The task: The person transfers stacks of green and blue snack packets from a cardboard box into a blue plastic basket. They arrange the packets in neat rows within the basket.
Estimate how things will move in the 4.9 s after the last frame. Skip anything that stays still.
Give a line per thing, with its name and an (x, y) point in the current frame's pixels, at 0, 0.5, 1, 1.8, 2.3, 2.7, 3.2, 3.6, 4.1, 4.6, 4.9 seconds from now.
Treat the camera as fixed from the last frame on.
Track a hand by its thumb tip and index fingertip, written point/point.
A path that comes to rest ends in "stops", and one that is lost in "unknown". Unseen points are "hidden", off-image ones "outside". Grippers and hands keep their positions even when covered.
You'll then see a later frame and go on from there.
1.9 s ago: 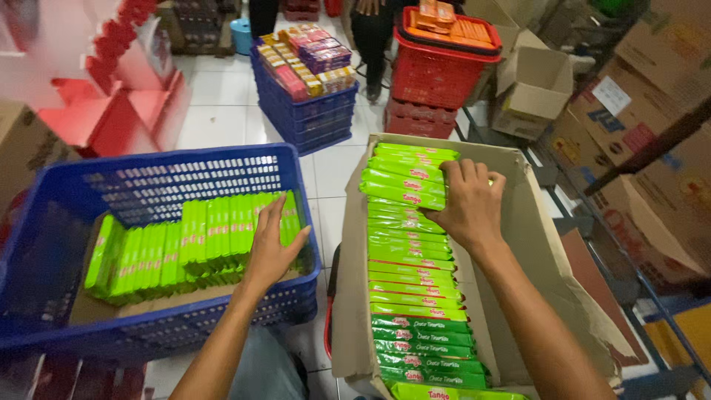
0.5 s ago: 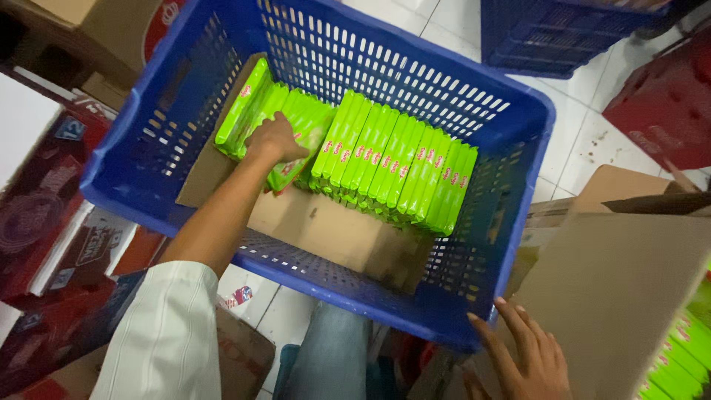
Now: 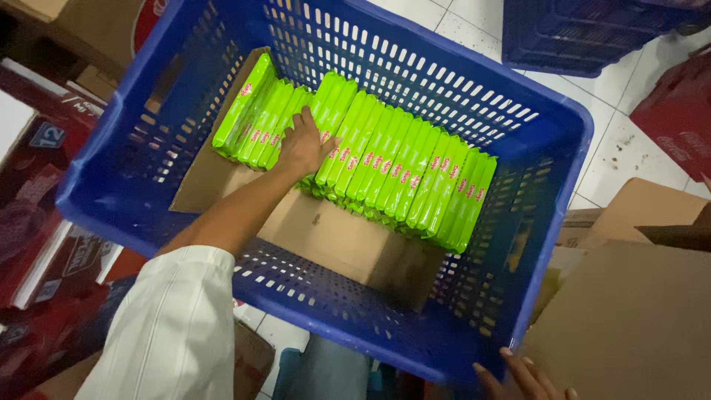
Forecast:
stack of lime-green wafer packets: (328, 114) (321, 132) stops
stack of lime-green wafer packets: outside outside outside outside outside outside outside (421, 314) (284, 130) (285, 119) (298, 111)
left hand: (339, 137)/(305, 108) (361, 145)/(308, 113) (507, 259)/(479, 210) (554, 336)/(537, 264) (536, 326)/(528, 258) (533, 328)/(524, 261) outside/(604, 371) (392, 344)/(412, 280) (294, 164)/(238, 110) (289, 146)/(257, 107) (302, 139)/(268, 95)
right hand: (478, 371)/(503, 353) (503, 390)/(474, 360) outside outside outside outside outside (439, 365)/(429, 304) (492, 382)/(516, 323) (483, 379)/(496, 319) (477, 370)/(486, 323)

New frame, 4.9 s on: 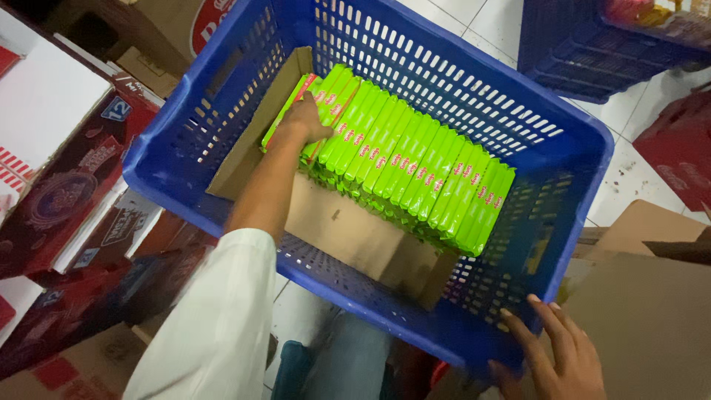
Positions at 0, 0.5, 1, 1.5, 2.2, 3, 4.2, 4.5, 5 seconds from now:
lime-green Tango wafer packet: (290, 109) (296, 102) (301, 102) (303, 90) (311, 101) (313, 100) (307, 104) stops
left hand: (333, 135)/(304, 91) (303, 106)/(277, 118) (305, 114)/(286, 124) (298, 104)/(288, 102) (325, 117)/(304, 92) (322, 96)/(311, 82) (424, 179)/(411, 160) (494, 292)/(478, 246) (533, 372)/(514, 313)
right hand: (495, 359)/(507, 315) (496, 365)/(505, 321) (505, 344)/(524, 307) (494, 365)/(505, 319) (492, 358)/(504, 319) (487, 363)/(502, 321) (538, 382)/(550, 355) outside outside

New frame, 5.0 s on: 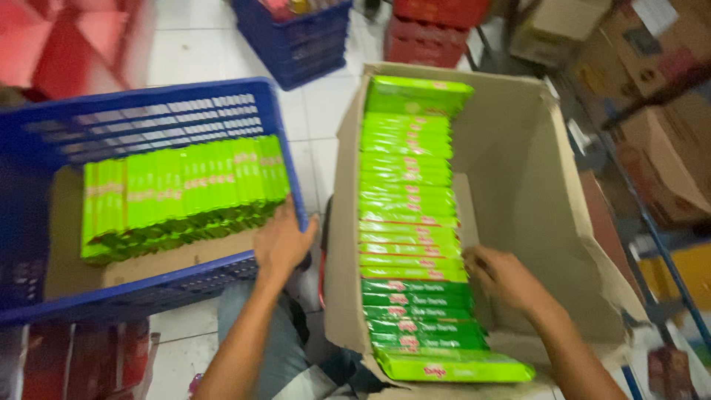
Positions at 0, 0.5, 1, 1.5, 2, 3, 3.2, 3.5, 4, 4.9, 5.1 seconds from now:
lime-green Tango wafer packet: (419, 96) (419, 96) (418, 92) (409, 94) (261, 210) (54, 200) (65, 191) (85, 196) (70, 190) (83, 199) (83, 199)
left hand: (315, 218)/(289, 200) (316, 212)/(292, 196) (313, 210)/(292, 187) (314, 211)/(289, 190) (249, 235)/(201, 186) (50, 218)/(44, 214) (72, 215)/(67, 208) (96, 204)/(88, 208) (111, 195)/(67, 198) (297, 191)/(304, 181) (305, 195)/(306, 177)
right hand: (472, 266)/(463, 256) (453, 150)/(458, 132) (416, 108)/(425, 86) (418, 115)/(431, 103) (271, 212)/(251, 201) (261, 251)/(235, 218) (274, 256)/(240, 223) (275, 268)/(250, 232) (264, 252)/(243, 220) (482, 270)/(470, 259) (500, 297)/(491, 287)

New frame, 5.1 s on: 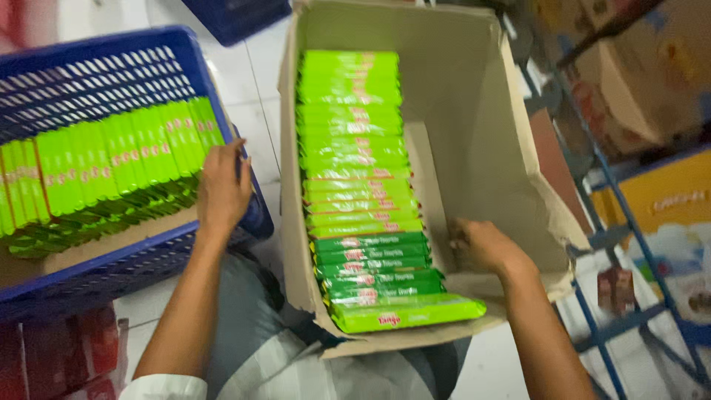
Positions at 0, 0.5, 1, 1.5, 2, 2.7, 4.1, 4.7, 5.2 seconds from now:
lime-green Tango wafer packet: (407, 314) (407, 314) (399, 302) (402, 282) (330, 209) (56, 202) outside outside outside
left hand: (247, 161)/(245, 140) (254, 162)/(246, 156) (249, 152)/(242, 158) (248, 154)/(245, 155) (204, 181)/(212, 165) (10, 243)/outside (5, 202)/outside (100, 191)/(73, 194) (250, 162)/(222, 135)
right hand: (460, 243)/(451, 234) (412, 259)/(418, 243) (404, 314)/(394, 284) (404, 292)/(406, 272) (321, 230)/(310, 209) (98, 205)/(27, 154) (264, 214)/(239, 189) (189, 180)/(174, 162) (393, 174)/(396, 136)

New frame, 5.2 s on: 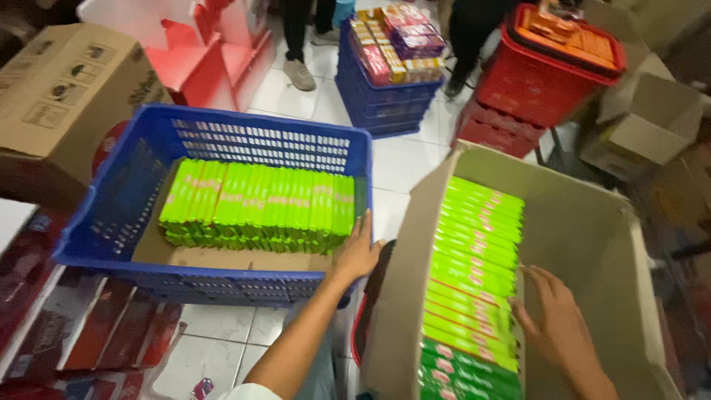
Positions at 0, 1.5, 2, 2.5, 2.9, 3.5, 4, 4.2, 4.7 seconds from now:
pair of lime-green wafer packets: (488, 193) (484, 191) (496, 187) (491, 191) (485, 194) (485, 193) (482, 195) (484, 194) (505, 178)
left hand: (381, 241)/(367, 212) (407, 244)/(384, 210) (405, 244)/(383, 210) (401, 247)/(381, 213) stops
right hand: (513, 303)/(523, 270) (527, 193)/(523, 212) (514, 204)/(541, 188) (525, 197)/(535, 198) (529, 200)/(533, 202) (530, 200)/(531, 210) (531, 202)/(536, 213) (530, 202)/(541, 208) (549, 174)/(560, 165)

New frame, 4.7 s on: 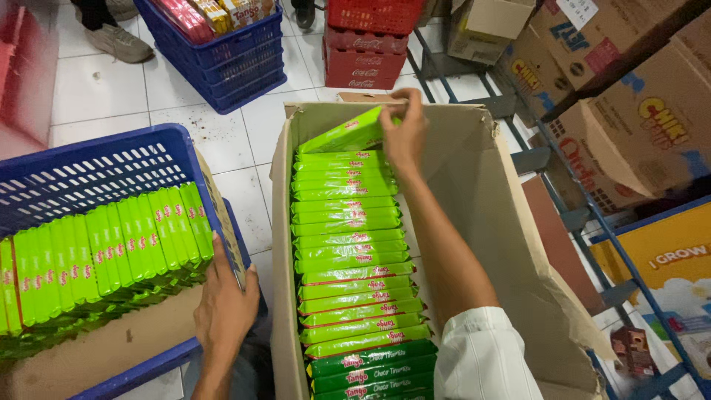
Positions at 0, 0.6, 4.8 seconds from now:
pair of lime-green wafer packets: (345, 133) (349, 133) outside
left hand: (252, 270)/(214, 238) (251, 273)/(213, 239) outside
right hand: (388, 111)/(394, 97) (377, 130)/(371, 108) unknown

